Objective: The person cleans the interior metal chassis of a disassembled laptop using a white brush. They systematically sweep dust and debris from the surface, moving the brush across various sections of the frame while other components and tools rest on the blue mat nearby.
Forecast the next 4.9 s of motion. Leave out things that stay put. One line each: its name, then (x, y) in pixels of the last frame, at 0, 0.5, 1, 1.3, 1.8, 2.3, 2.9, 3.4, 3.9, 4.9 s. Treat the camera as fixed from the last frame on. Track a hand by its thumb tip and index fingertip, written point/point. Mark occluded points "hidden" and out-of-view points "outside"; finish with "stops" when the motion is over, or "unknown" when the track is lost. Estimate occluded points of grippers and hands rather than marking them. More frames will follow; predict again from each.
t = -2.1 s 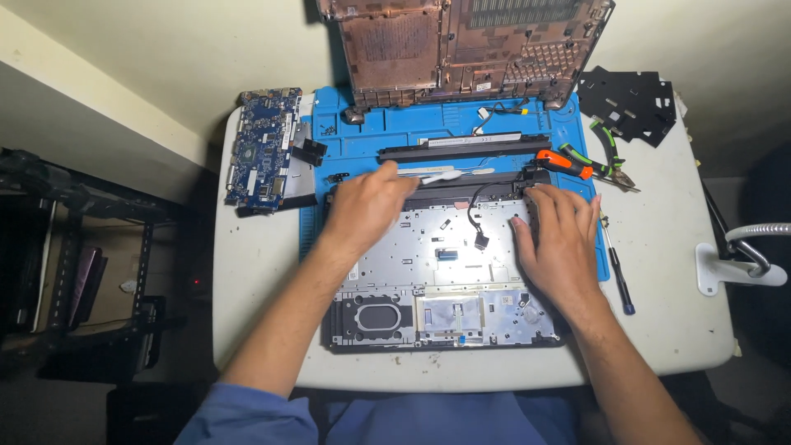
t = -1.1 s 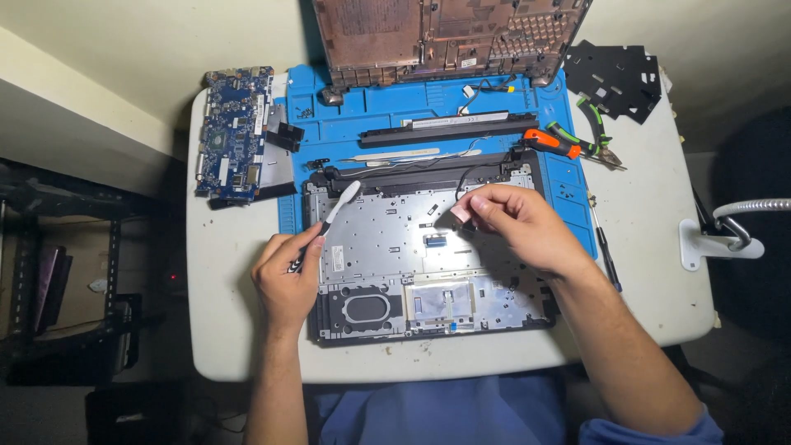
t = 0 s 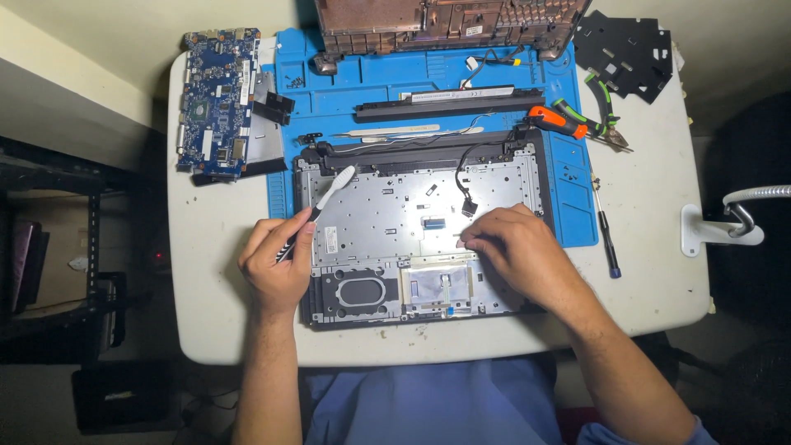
right hand: (465, 243)/(463, 238) (473, 249)/(469, 242) (476, 247)/(470, 239) (475, 256)/(470, 248) (469, 249)/(467, 234) (465, 254)/(463, 237) (470, 247)/(464, 242) (464, 246)/(463, 238) (464, 248)/(461, 243) (465, 289)/(469, 245)

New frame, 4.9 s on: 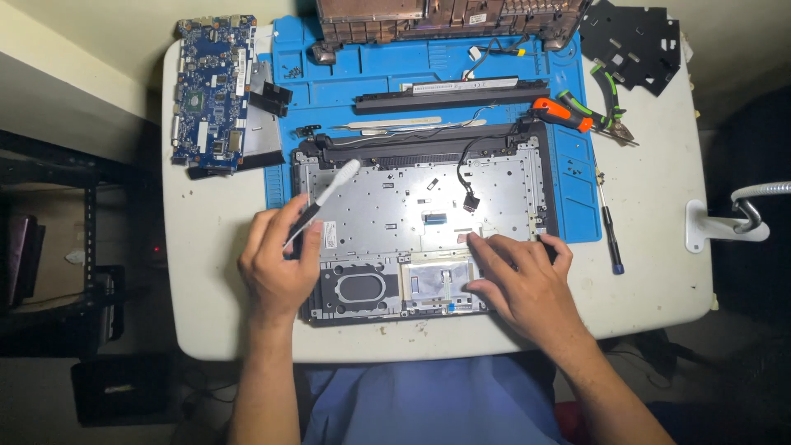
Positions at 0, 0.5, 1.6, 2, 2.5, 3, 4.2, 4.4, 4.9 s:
white toothbrush with black grip: (316, 206) (446, 194) (294, 235) (310, 260) (296, 239) (309, 191) (377, 166) (298, 180) (308, 192)
left hand: (316, 220)/(306, 201) (462, 236)/(429, 205) (286, 248)/(295, 236) (282, 264)/(292, 261) (273, 249)/(282, 235) (297, 208)/(312, 197) (355, 174)/(364, 175) (287, 189)/(297, 178) (296, 203)/(304, 187)
right hand: (467, 284)/(470, 240) (466, 279)/(470, 243) (461, 238)/(464, 212) (473, 231)/(479, 211) (499, 215)/(496, 228) (526, 214)/(522, 221) (495, 225)/(500, 202) (499, 227)/(498, 197) (500, 228)/(496, 195)

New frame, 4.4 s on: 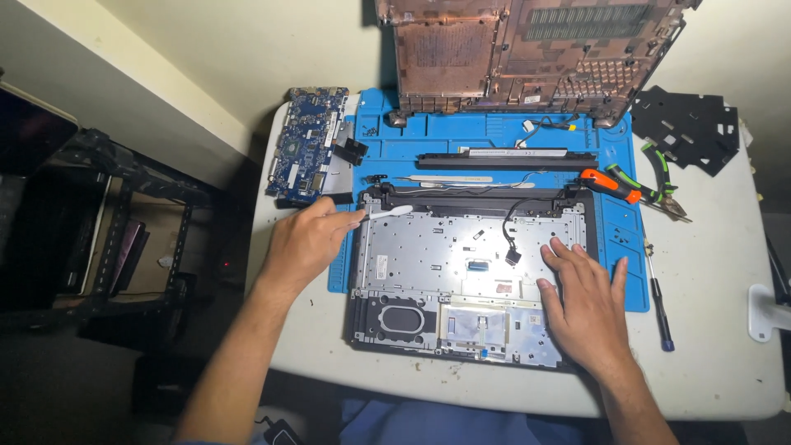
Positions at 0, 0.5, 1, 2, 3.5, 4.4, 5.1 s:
white toothbrush with black grip: (366, 216) (373, 227) (443, 222) (500, 204) (517, 265) (543, 307) (478, 341)
left hand: (356, 223)/(365, 215) (361, 236)/(369, 223) (430, 225)/(436, 224) (488, 205)/(492, 207) (504, 266)/(511, 265) (518, 306)/(537, 307) (439, 340)/(474, 336)
right hand: (542, 281)/(544, 253) (543, 282)/(542, 252) (539, 280)/(544, 258) (541, 281)/(544, 255) (585, 274)/(569, 240) (586, 278)/(557, 263) (566, 282)/(554, 254)

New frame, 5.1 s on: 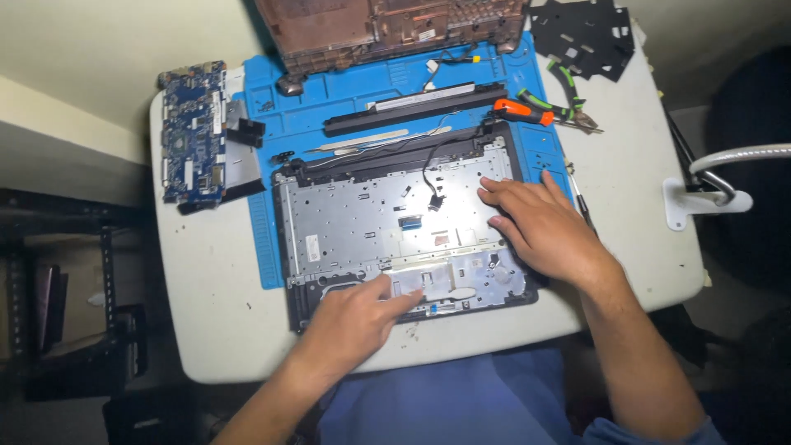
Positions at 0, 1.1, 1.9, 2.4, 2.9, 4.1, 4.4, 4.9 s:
white toothbrush with black grip: (423, 298) (412, 285) (452, 299) (419, 305) (338, 312) (259, 309) (241, 299) (252, 314)
left hand: (385, 308)/(418, 295) (385, 309)/(409, 289) (433, 313)/(452, 306) (390, 322)/(412, 306) (324, 337)/(344, 321) (239, 324)/(243, 306) (231, 320)/(234, 301) (236, 329)/(244, 312)
right hand: (494, 218)/(479, 193) (486, 223)/(480, 191) (498, 221)/(479, 191) (489, 224)/(479, 193) (473, 234)/(481, 190) stops

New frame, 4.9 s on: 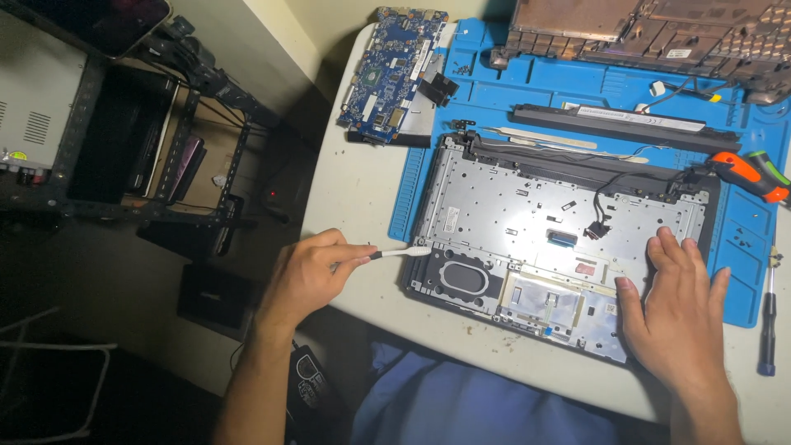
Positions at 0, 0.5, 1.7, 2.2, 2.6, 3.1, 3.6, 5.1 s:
white toothbrush with black grip: (377, 255) (370, 264) (392, 296) (403, 251) (411, 228) (417, 197) (423, 168) (422, 188)
left hand: (360, 261)/(372, 250) (357, 265)/(370, 255) (387, 321)/(391, 294) (393, 280)/(401, 252) (399, 261)/(406, 234) (405, 227)/(413, 203) (411, 216)/(416, 170) (406, 232)/(415, 186)

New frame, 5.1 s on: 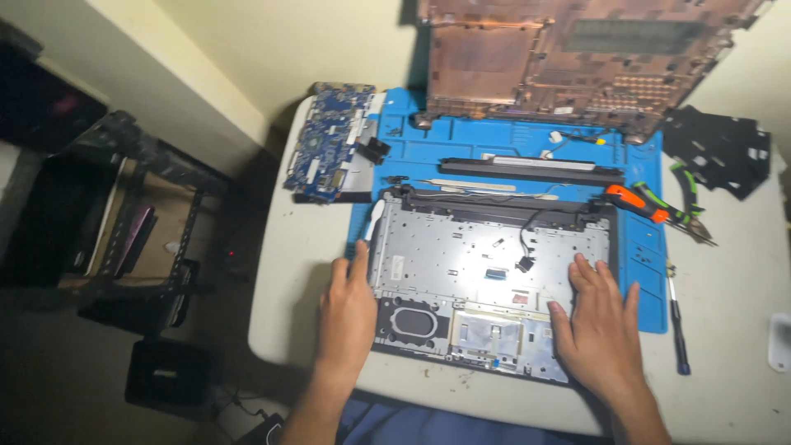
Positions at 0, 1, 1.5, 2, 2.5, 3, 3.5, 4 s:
white toothbrush with black grip: (366, 242) (400, 248) (396, 269) (424, 283) (429, 252) (424, 208) (439, 214) (450, 211)
left hand: (356, 285)/(359, 241) (381, 271)/(395, 248) (369, 281)/(386, 261) (381, 283)/(412, 266) (386, 256)/(421, 240) (392, 213)/(426, 206) (399, 217)/(440, 208) (415, 215)/(447, 213)

